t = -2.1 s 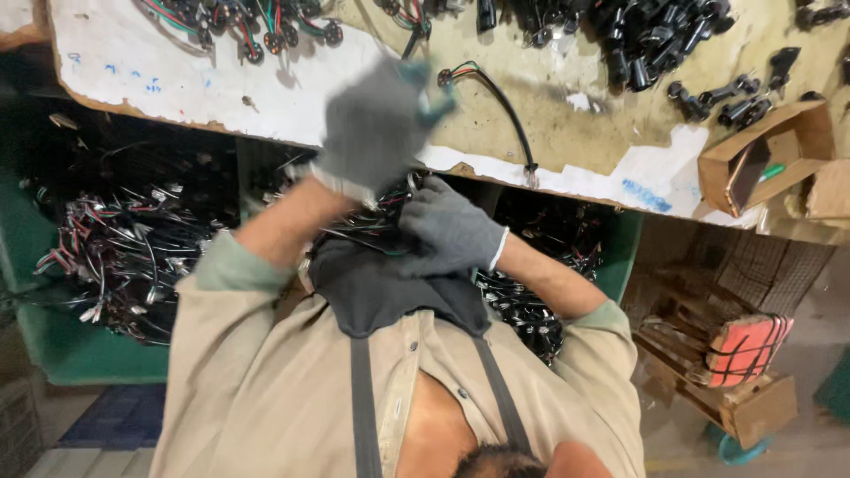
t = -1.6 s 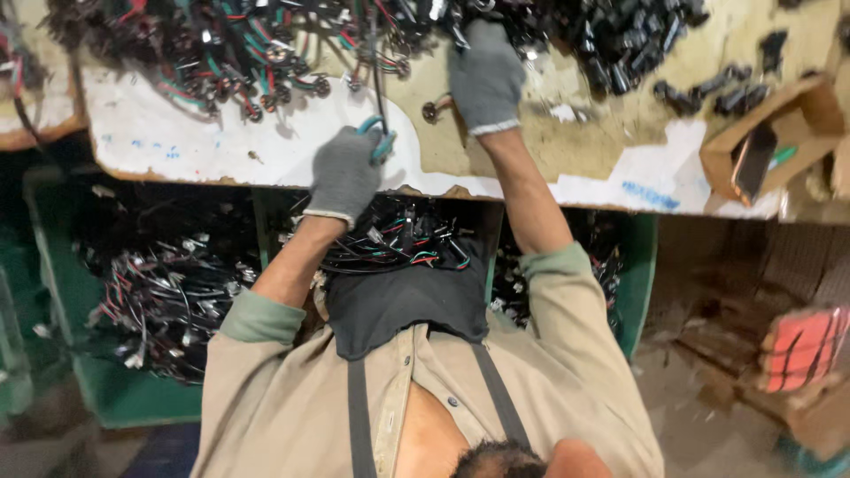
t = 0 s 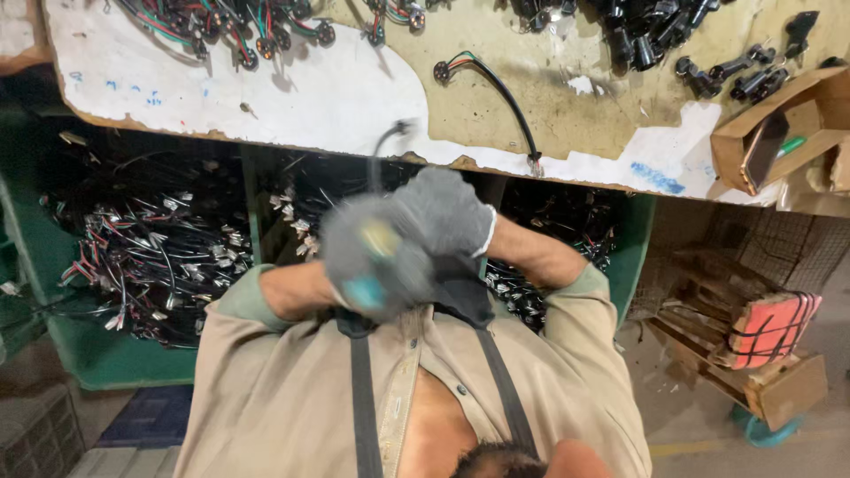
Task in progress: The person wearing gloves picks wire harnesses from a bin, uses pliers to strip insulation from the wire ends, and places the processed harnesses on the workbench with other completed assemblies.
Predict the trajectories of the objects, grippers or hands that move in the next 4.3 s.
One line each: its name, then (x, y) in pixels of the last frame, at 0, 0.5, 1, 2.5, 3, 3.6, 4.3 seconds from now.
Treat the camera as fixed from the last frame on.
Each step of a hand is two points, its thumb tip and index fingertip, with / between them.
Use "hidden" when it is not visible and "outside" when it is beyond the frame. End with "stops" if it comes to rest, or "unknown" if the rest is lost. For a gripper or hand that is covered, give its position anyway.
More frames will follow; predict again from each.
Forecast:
teal-handled pliers: (372, 266) (433, 90) (438, 127) (379, 105) (363, 142) (385, 158) (388, 37)
black wire harness: (505, 93) (484, 101) (497, 128) (358, 49) (380, 86) (382, 94) hidden
black plastic socket: hidden hidden outside (493, 157) (451, 182) (430, 184) hidden
left hand: (441, 268)/(440, 255) (443, 99)/(428, 90) (429, 154)/(424, 131) (394, 120)/(387, 113) (403, 166)/(407, 137) (414, 173)/(415, 156) (425, 65)/(405, 53)
right hand: (396, 229)/(397, 210) (479, 83)/(505, 47) outside (474, 155)/(484, 143) (419, 196)/(445, 168) (405, 208)/(408, 157) (409, 222)/(403, 209)

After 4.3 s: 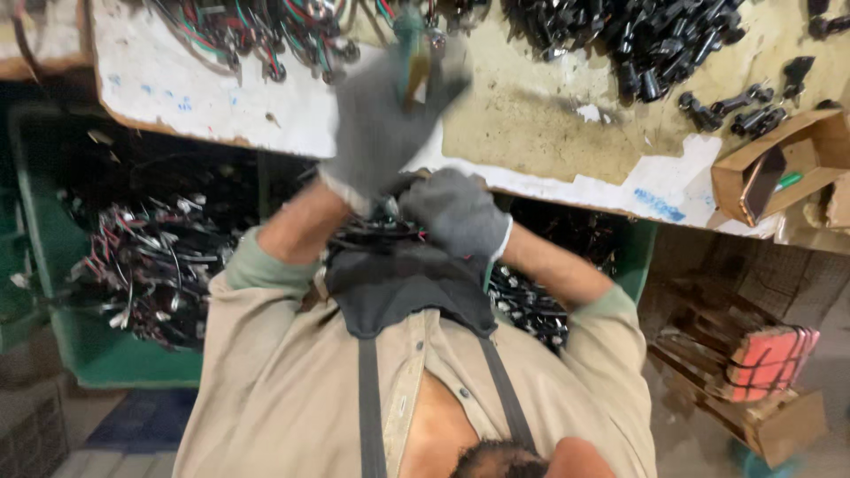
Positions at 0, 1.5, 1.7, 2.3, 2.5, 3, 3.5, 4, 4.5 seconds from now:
teal-handled pliers: (412, 60) outside (433, 34) (381, 113) (378, 112) (348, 145) (347, 167) (475, 185) (385, 126)
black wire harness: hidden hidden hidden hidden hidden (432, 133) (459, 130) (303, 183) hidden
black plastic socket: hidden hidden hidden (512, 111) (559, 108) (500, 163) (448, 211) hidden hidden
left hand: (444, 87)/(425, 75) (479, 18)/outside unknown
right hand: (417, 235)/(412, 222) (483, 87)/(486, 62) (496, 86)/(503, 67) (499, 111)/(521, 99) (562, 120)/(572, 98) (464, 196)/(466, 193) (418, 231)/(432, 196) (416, 276)/(410, 238) (478, 92)/(505, 80)

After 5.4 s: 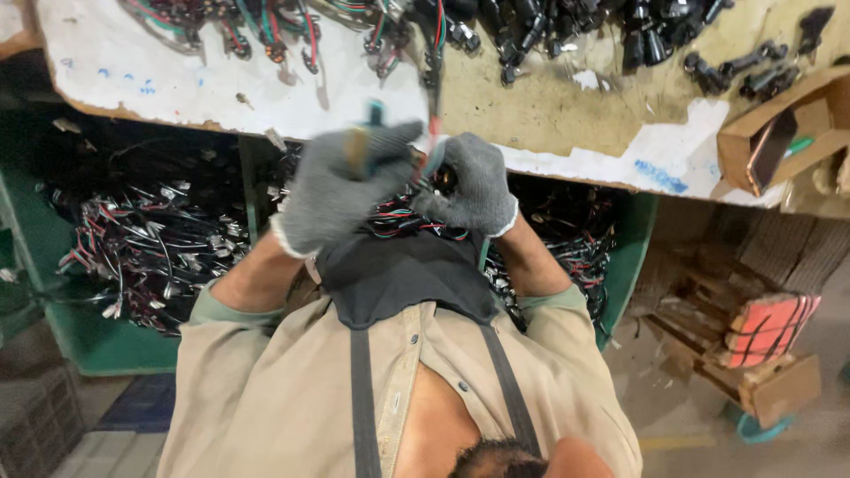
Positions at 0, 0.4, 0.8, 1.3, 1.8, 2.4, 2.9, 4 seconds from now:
teal-handled pliers: (363, 143) (394, 155) (336, 209) (305, 93) (354, 102) (311, 103) (384, 151) (381, 91)
black wire harness: (436, 73) (449, 95) (411, 99) hidden hidden hidden hidden hidden
black wire harness: hidden hidden hidden (379, 75) (384, 58) (389, 57) (456, 109) hidden
black plastic socket: hidden hidden hidden hidden hidden (476, 134) (437, 181) hidden
left hand: (405, 164)/(410, 124) (425, 172)/(433, 139) (372, 253)/(384, 231) (334, 104)/(328, 92) (350, 123)/(352, 110) (368, 127)/(370, 97) (392, 182)/(392, 157) (401, 119)/(383, 104)
right hand: (413, 200)/(436, 162) (410, 218)/(423, 155) (393, 214)/(403, 191) (405, 228)/(393, 212) (435, 38)/(441, 12) (448, 124)/(463, 114) (407, 207)/(411, 158) (443, 9)/outside

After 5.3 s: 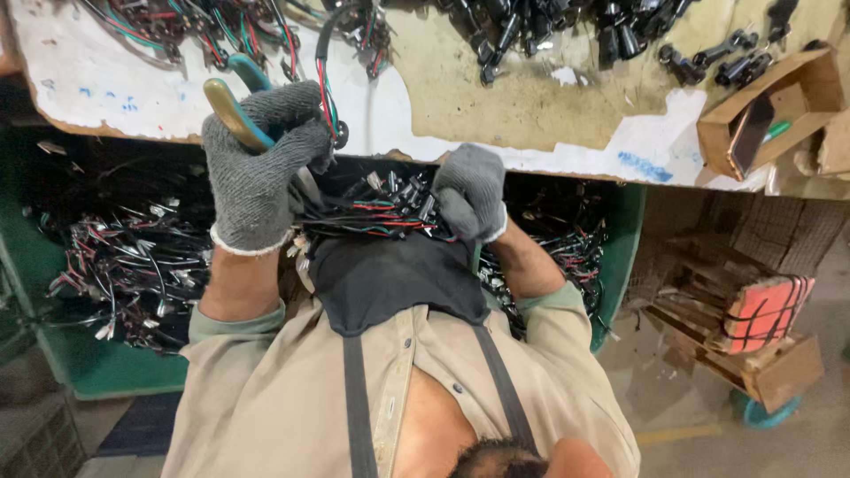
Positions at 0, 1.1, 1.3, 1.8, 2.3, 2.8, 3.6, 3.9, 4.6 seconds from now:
teal-handled pliers: (259, 130) (434, 315) (387, 54) (376, 55) (363, 132) (242, 196) (365, 100) (360, 103) (383, 135)
black wire harness: (323, 46) (344, 154) hidden hidden hidden hidden hidden hidden hidden
black wire harness: hidden hidden hidden (372, 11) (421, 92) (406, 116) hidden hidden hidden
black wire harness: hidden hidden hidden hidden hidden hidden (384, 45) (386, 46) (429, 87)
black plastic socket: hidden hidden hidden (469, 34) (439, 174) hidden hidden hidden hidden
black plastic socket: hidden hidden hidden hidden hidden hidden hidden (514, 21) (433, 176)
left hand: (317, 136)/(314, 101) (451, 283)/(456, 273) (388, 70)/(379, 61) (395, 92)/(375, 70) (400, 172)/(408, 144) (339, 246)/(344, 213) (376, 111)/(370, 106) (366, 112)/(366, 104) (417, 164)/(422, 130)
right hand: (441, 196)/(445, 190) (391, 234)/(383, 212) (400, 255)/(399, 218) (452, 41)/(468, 15) (406, 189)/(424, 149) (390, 218)/(399, 180) (467, 11)/outside (494, 21)/outside (407, 204)/(412, 147)

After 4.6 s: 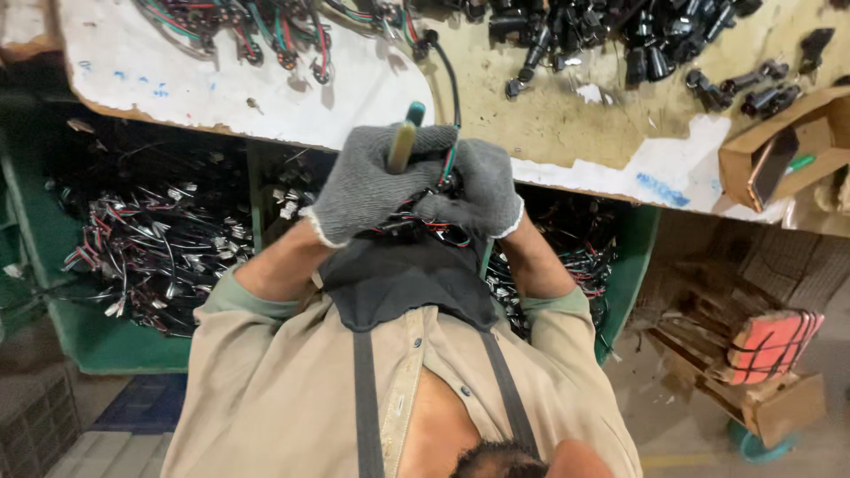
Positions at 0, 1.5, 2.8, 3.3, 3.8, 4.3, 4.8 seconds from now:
teal-handled pliers: (405, 139) (412, 159) (441, 26) (379, 85) (350, 85) (392, 151) (431, 219)
black wire harness: hidden hidden hidden (399, 37) (407, 41) (450, 107) (341, 145)
black plastic socket: (450, 183) (451, 205) hidden hidden hidden hidden hidden
black plastic socket: hidden hidden hidden hidden (465, 143) (444, 188) hidden
left hand: (436, 170)/(445, 137) (446, 180)/(441, 172) (446, 49)/(427, 43) (379, 100)/(378, 89) (401, 114)/(407, 65) (414, 174)/(429, 133) (458, 231)/(435, 224)
right hand: (422, 209)/(432, 152) (416, 229)/(433, 170) (414, 240)/(416, 209) (491, 22)/(489, 2) (434, 146)/(457, 125) (412, 203)/(417, 171) (413, 239)/(412, 214)

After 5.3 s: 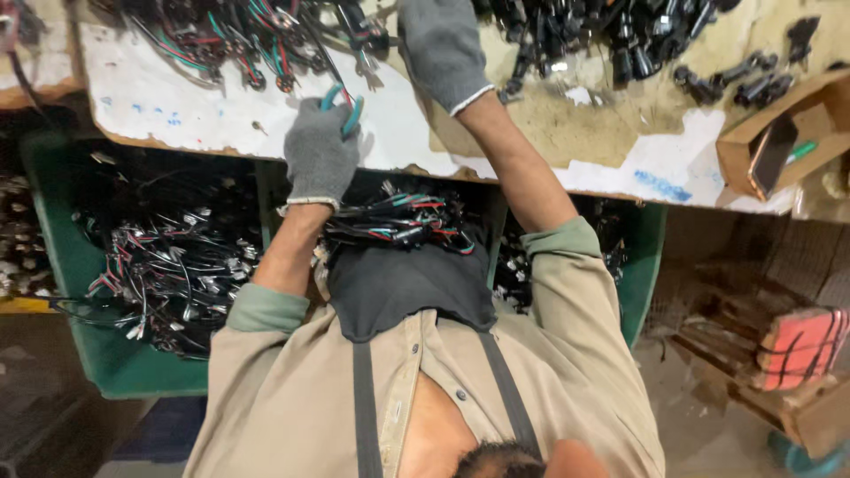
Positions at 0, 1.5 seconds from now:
teal-handled pliers: (343, 112) (362, 109)
black wire harness: (325, 56) (355, 64)
left hand: (359, 131)/(350, 112) (394, 132)/(385, 132)
right hand: (400, 24)/(401, 6) (437, 176)/(459, 163)

